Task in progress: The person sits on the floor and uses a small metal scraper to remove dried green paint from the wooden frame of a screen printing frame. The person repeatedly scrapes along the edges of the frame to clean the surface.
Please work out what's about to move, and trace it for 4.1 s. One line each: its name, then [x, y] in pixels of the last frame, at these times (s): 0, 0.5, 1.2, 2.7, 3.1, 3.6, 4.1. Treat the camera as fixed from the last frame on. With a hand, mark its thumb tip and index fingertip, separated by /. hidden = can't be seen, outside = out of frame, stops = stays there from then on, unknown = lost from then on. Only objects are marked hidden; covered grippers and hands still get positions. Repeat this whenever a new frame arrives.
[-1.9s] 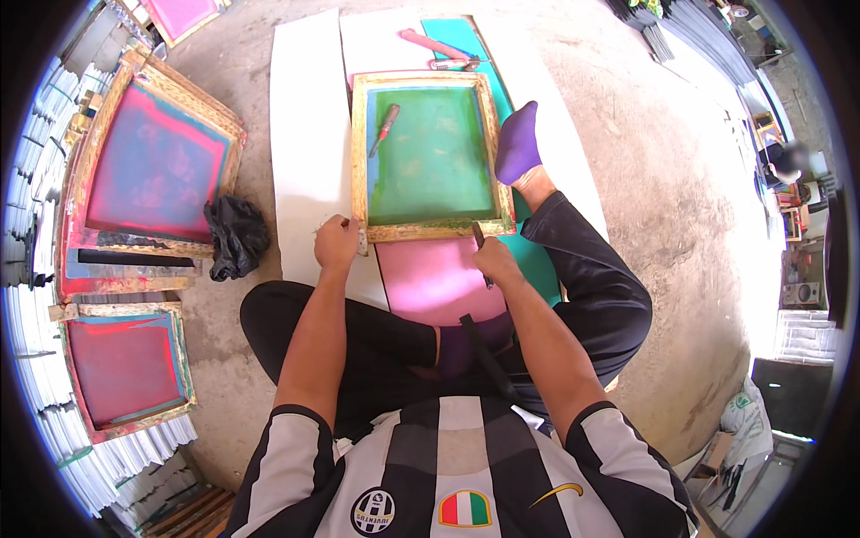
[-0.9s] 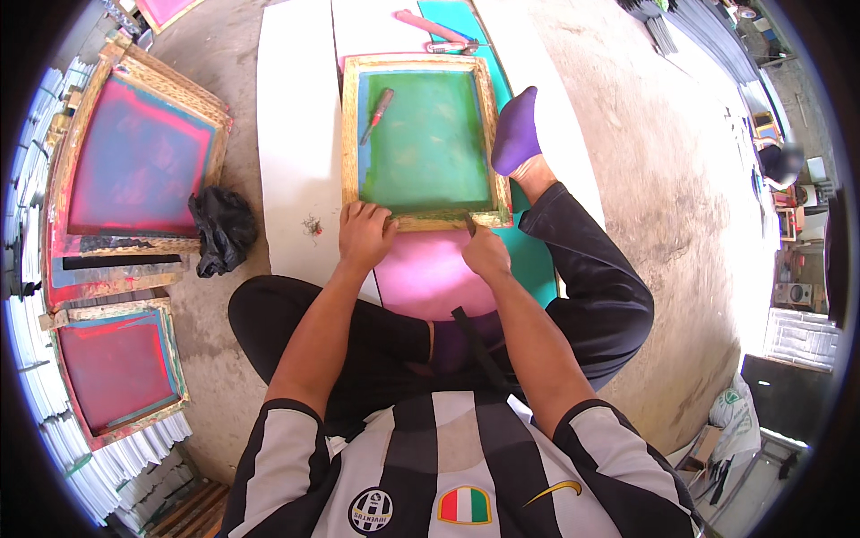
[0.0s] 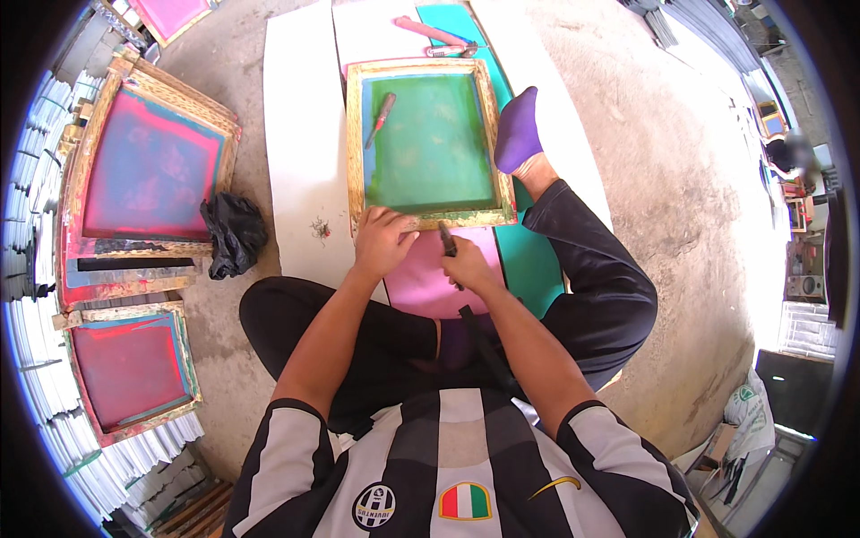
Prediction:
dark metal pliers: [450, 249] [412, 246] [428, 252] [468, 242] [463, 243] [462, 248] [453, 256]
left hand: [414, 233]/[412, 220] [391, 226]/[389, 226] [337, 223]/[324, 228] [383, 218]/[375, 212] [379, 221]/[371, 215] [380, 221]/[372, 215] [403, 229]/[400, 219]
right hand: [445, 258]/[446, 258] [407, 257]/[406, 254] [422, 259]/[422, 257] [466, 255]/[470, 250] [463, 257]/[466, 249] [455, 258]/[455, 256] [449, 266]/[449, 266]

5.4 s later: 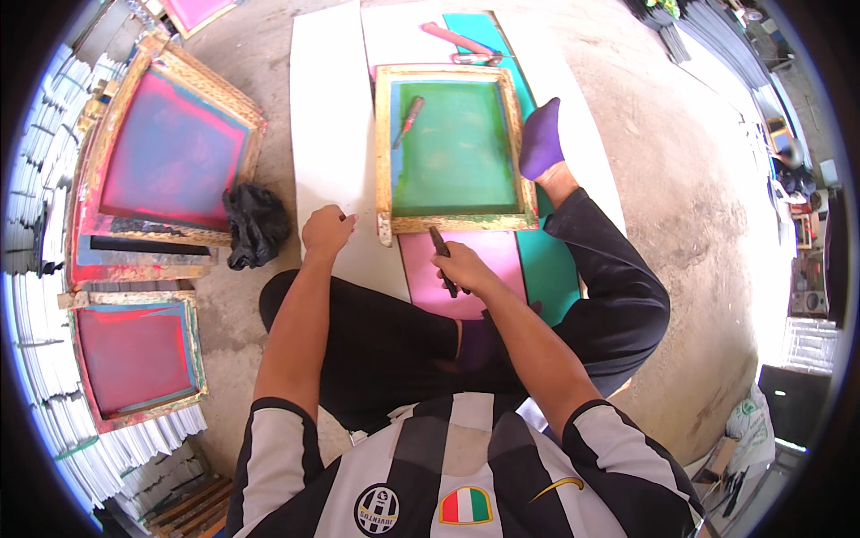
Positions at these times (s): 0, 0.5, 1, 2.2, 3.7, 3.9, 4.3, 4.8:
dark metal pliers: [442, 254] [489, 250] [487, 242] [479, 258] [485, 255] [487, 248] stops
left hand: [357, 221]/[344, 227] [411, 234]/[407, 221] [415, 235]/[410, 221] [416, 233]/[412, 223] [394, 214]/[383, 215] [408, 221]/[399, 219] stops
right hand: [436, 260]/[439, 261] [490, 257]/[494, 259] [488, 252]/[494, 250] [472, 267]/[472, 267] [478, 259]/[483, 262] [488, 255]/[493, 256] stops

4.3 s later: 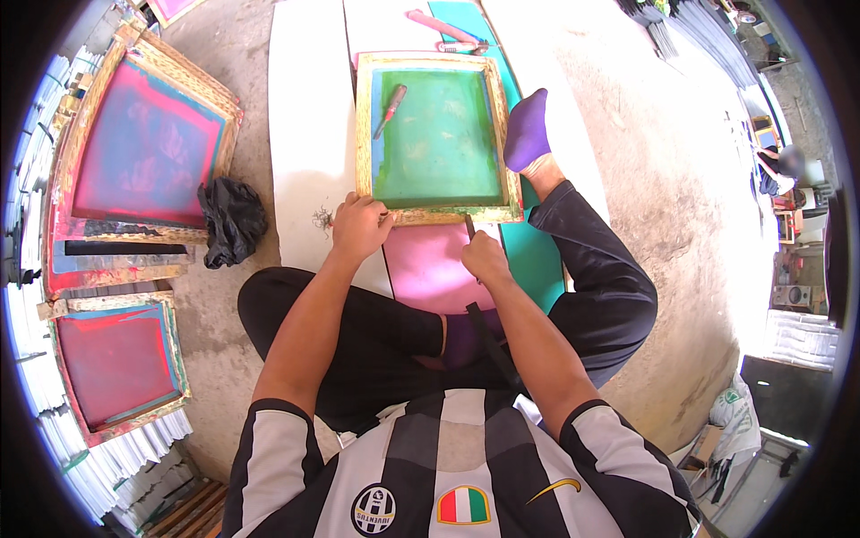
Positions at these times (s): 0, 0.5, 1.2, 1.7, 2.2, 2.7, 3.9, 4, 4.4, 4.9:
dark metal pliers: [472, 235] [472, 236] [425, 250] [388, 240] [436, 244] [471, 241] [470, 234] [468, 234] [467, 239] [422, 245]
left hand: [391, 217]/[383, 215] [390, 216]/[382, 214] [404, 230]/[401, 224] [362, 215]/[358, 217] [330, 217]/[318, 222] [354, 208]/[345, 213] [361, 209]/[355, 211] [359, 209]/[353, 210] [357, 208]/[350, 206] [404, 226]/[404, 218]
right hand: [472, 246]/[477, 245] [472, 250]/[479, 243] [425, 260]/[426, 260] [381, 248]/[387, 251] [430, 250]/[436, 254] [469, 249]/[472, 254] [473, 247]/[478, 241] [472, 247]/[476, 242] [462, 248]/[469, 245] [417, 255]/[420, 253]

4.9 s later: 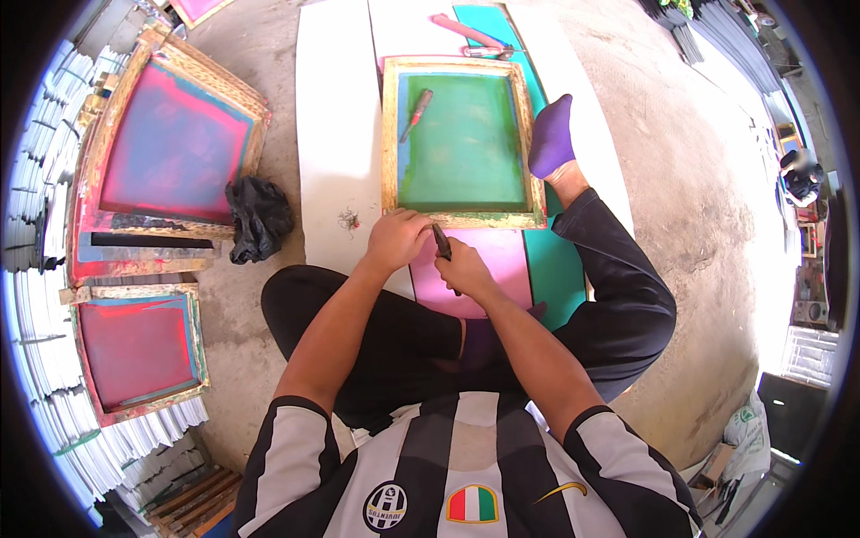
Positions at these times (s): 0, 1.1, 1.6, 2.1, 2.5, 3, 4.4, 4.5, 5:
dark metal pliers: [445, 249] [496, 246] [498, 237] [500, 233] [498, 235] [473, 253] [493, 244] [496, 241] [498, 237]
left hand: [428, 230]/[428, 222] [391, 207]/[377, 214] [391, 207]/[378, 215] [393, 207]/[379, 215] [392, 208]/[377, 216] [405, 217]/[396, 210] [355, 214]/[345, 216] [373, 210]/[363, 207] [428, 234]/[425, 216]
right hand: [440, 259]/[443, 256] [491, 252]/[498, 256] [498, 246]/[503, 244] [502, 247]/[506, 243] [501, 249]/[505, 243] [468, 263]/[470, 261] [491, 252]/[495, 252] [496, 248]/[500, 248] [494, 242]/[499, 243]

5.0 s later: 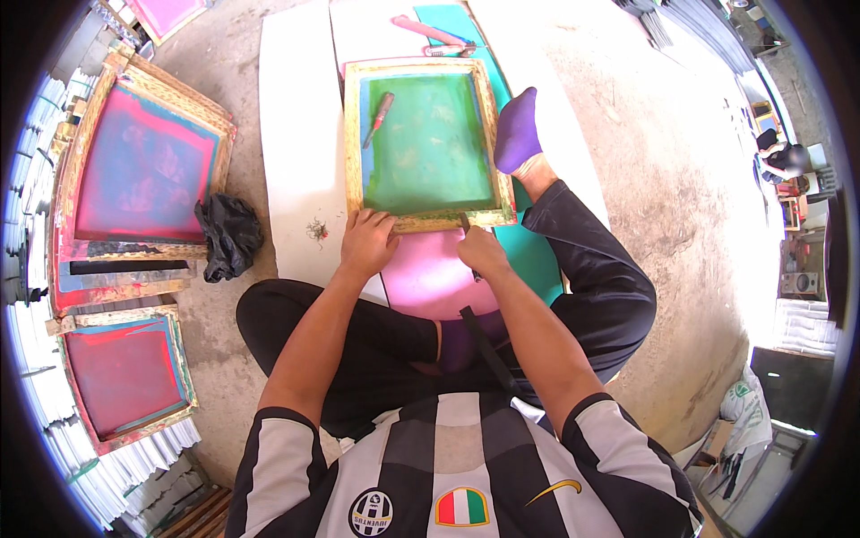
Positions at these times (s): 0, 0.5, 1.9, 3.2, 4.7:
dark metal pliers: [469, 235] [469, 233] [468, 236] [427, 253] [472, 219]
left hand: [397, 238]/[393, 220] [398, 235]/[396, 221] [397, 235]/[393, 218] [326, 231]/[309, 233] [360, 214]/[349, 222]
right hand: [464, 241]/[470, 241] [469, 241]/[471, 243] [463, 248]/[466, 243] [415, 258]/[420, 261] [469, 237]/[473, 235]

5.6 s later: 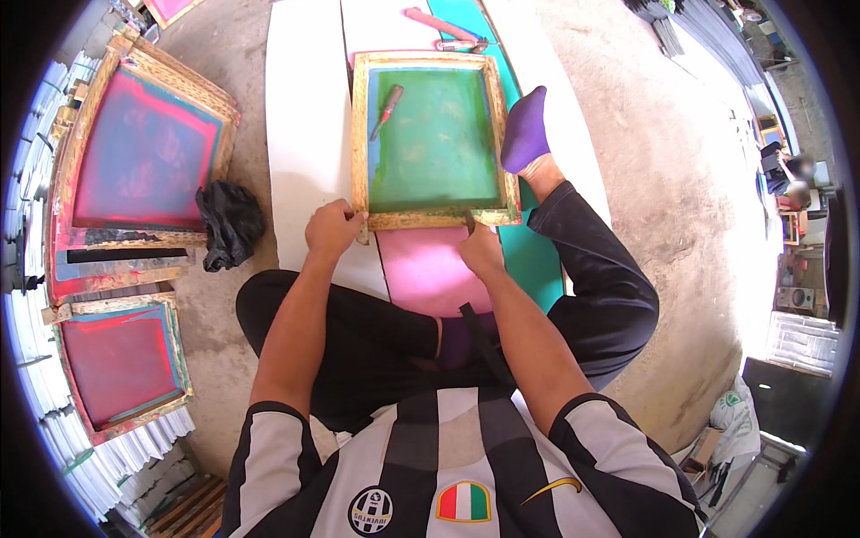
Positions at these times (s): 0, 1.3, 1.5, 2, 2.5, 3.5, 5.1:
dark metal pliers: [472, 229] [413, 248] [439, 252] [458, 243] [459, 237] [452, 245] [449, 249]
left hand: [365, 215]/[348, 219] [331, 224]/[317, 223] [334, 222]/[318, 223] [346, 213]/[330, 221] [353, 211]/[337, 221] [355, 211]/[340, 224] [337, 215]/[321, 222]
right hand: [469, 239]/[473, 231] [399, 250]/[407, 257] [428, 256]/[435, 266] [458, 249]/[464, 253] [457, 247]/[464, 250] [446, 257]/[447, 255] [446, 256]/[449, 255]

